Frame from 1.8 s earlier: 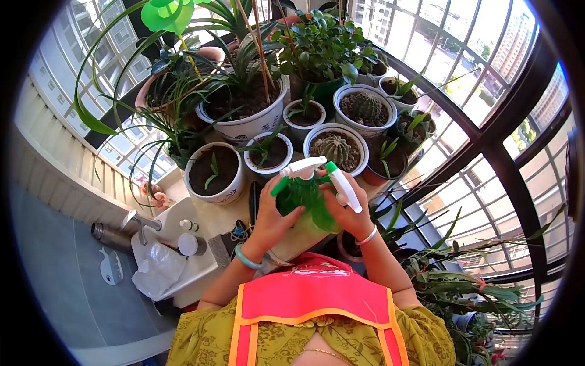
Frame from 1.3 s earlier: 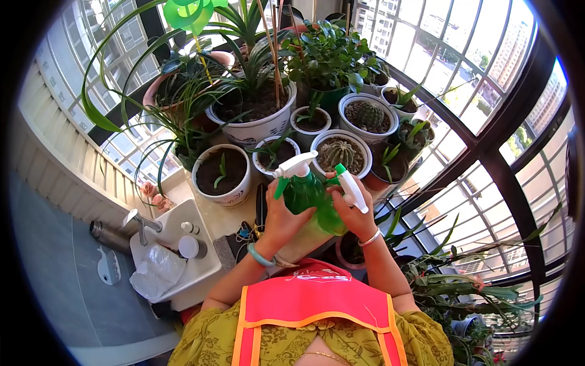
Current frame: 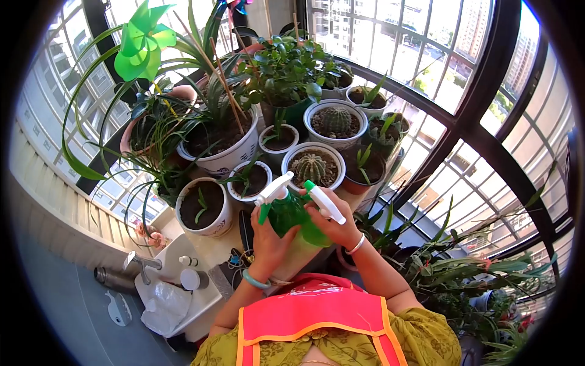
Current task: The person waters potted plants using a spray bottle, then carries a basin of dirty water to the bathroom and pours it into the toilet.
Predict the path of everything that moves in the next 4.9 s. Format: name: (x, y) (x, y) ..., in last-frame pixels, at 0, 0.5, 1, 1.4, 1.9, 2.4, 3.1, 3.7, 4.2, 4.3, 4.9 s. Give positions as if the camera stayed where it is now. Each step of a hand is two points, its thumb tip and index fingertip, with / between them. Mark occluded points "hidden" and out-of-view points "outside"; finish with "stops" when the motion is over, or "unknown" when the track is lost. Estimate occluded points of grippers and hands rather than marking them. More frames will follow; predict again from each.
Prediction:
right hand: (312, 211)/(309, 188) (311, 211)/(311, 190) (311, 212)/(312, 189) (308, 217)/(304, 195) (308, 212)/(305, 199) (309, 213)/(305, 199) (309, 213)/(304, 199) (309, 212)/(304, 198) stops

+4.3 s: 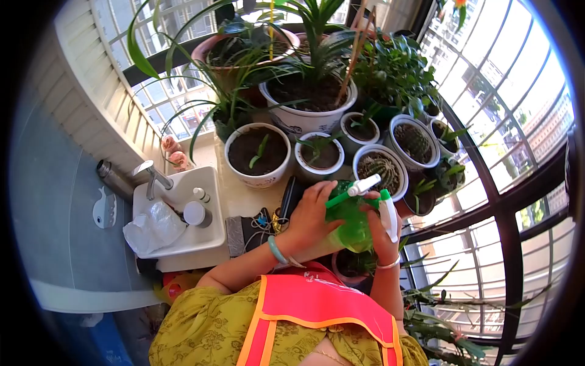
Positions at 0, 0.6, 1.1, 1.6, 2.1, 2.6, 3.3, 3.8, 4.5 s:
light green spray bottle: (361, 230) (361, 231) (359, 232) (365, 232) (402, 239) (455, 202) (463, 187) (460, 179) (461, 197)
right hand: (369, 213)/(371, 197) (370, 211)/(372, 194) (370, 212)/(371, 196) (370, 213)/(371, 197) (418, 211)/(419, 196) (451, 160)/(445, 154) (440, 148)/(439, 149) (448, 142)/(443, 139) (446, 159)/(444, 159)

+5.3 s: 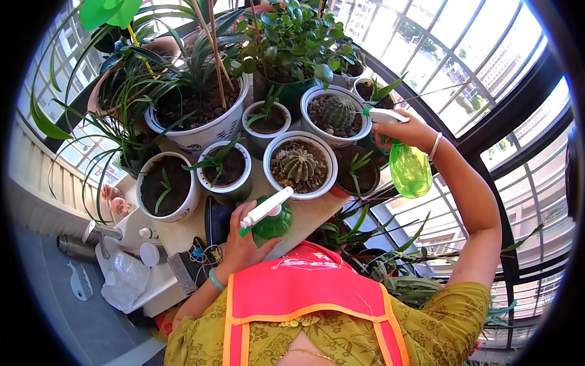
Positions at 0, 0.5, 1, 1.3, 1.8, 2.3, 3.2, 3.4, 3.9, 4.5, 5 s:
light green spray bottle: (408, 165) (405, 160) (399, 155) (403, 153) (405, 153) (396, 150) (378, 197) (379, 203) (374, 204) (375, 201) (377, 197)
right hand: (375, 128)/(371, 126) (373, 120)/(370, 119) (366, 115)/(365, 116) (369, 114)/(369, 115) (371, 113)/(370, 115) (360, 112)/(358, 114) (334, 175)/(328, 167) (334, 182)/(337, 185) (328, 181)/(331, 183) (328, 175)/(325, 170) (327, 168)/(324, 163)

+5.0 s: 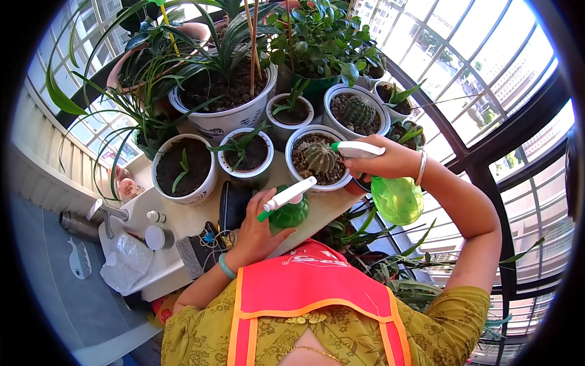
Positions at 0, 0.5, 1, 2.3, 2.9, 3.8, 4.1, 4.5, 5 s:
light green spray bottle: (394, 193) (399, 204) (386, 208) (335, 299) (258, 310) (245, 295) (259, 297) (292, 289) (467, 113)
right hand: (350, 161)/(345, 157) (357, 180)/(358, 182) (344, 180)/(345, 183) (364, 299)/(349, 261) (256, 308)/(238, 280) (237, 307)/(232, 268) (246, 309)/(245, 270) (278, 302)/(281, 256) (491, 60)/(468, 37)

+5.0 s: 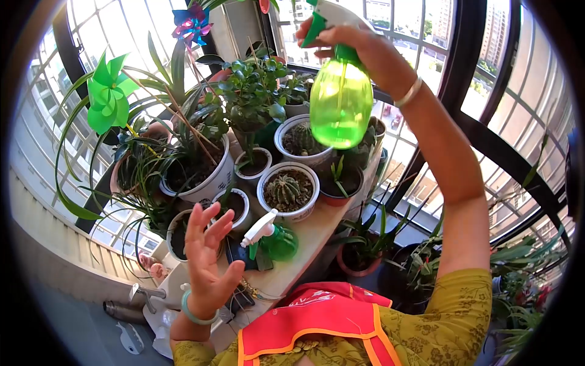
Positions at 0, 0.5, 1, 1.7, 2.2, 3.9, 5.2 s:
light green spray bottle: (341, 91) (341, 61) (345, 74) (346, 76) (339, 75) (352, 84) (346, 73)
left hand: (245, 264)/(195, 205) (178, 239)/(154, 226) (195, 218)/(177, 208) (197, 218)/(183, 209) (199, 217)/(188, 209) unknown
right hand: (326, 35)/(306, 33) (318, 49)/(310, 48) (324, 76)/(318, 76) (322, 76)/(317, 77) (313, 75)/(309, 76) (327, 90)/(321, 87) (322, 73)/(318, 75)

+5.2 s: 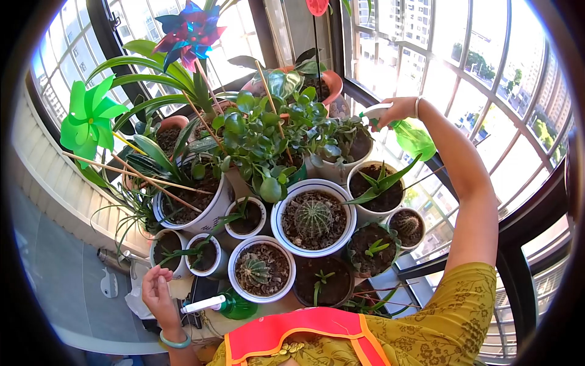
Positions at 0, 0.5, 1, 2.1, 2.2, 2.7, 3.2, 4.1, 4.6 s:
light green spray bottle: (411, 138) (412, 132) (420, 137) (415, 138) (412, 141) (411, 148) (409, 156) (383, 160) (116, 349)
left hand: (160, 277)/(158, 267) (162, 272)/(161, 263) (164, 270)/(163, 261) (163, 275)/(162, 265) (163, 274)/(162, 264) (160, 277)/(159, 268) (159, 280)/(159, 271) (137, 296)/(136, 288) (148, 338)/(140, 320)
right hand: (379, 127)/(373, 124) (380, 124)/(375, 121) (388, 131)/(384, 128) (378, 133)/(375, 128) (374, 135)/(374, 129) (373, 147)/(368, 142) (371, 156)/(365, 149) outside (105, 345)/(99, 319)

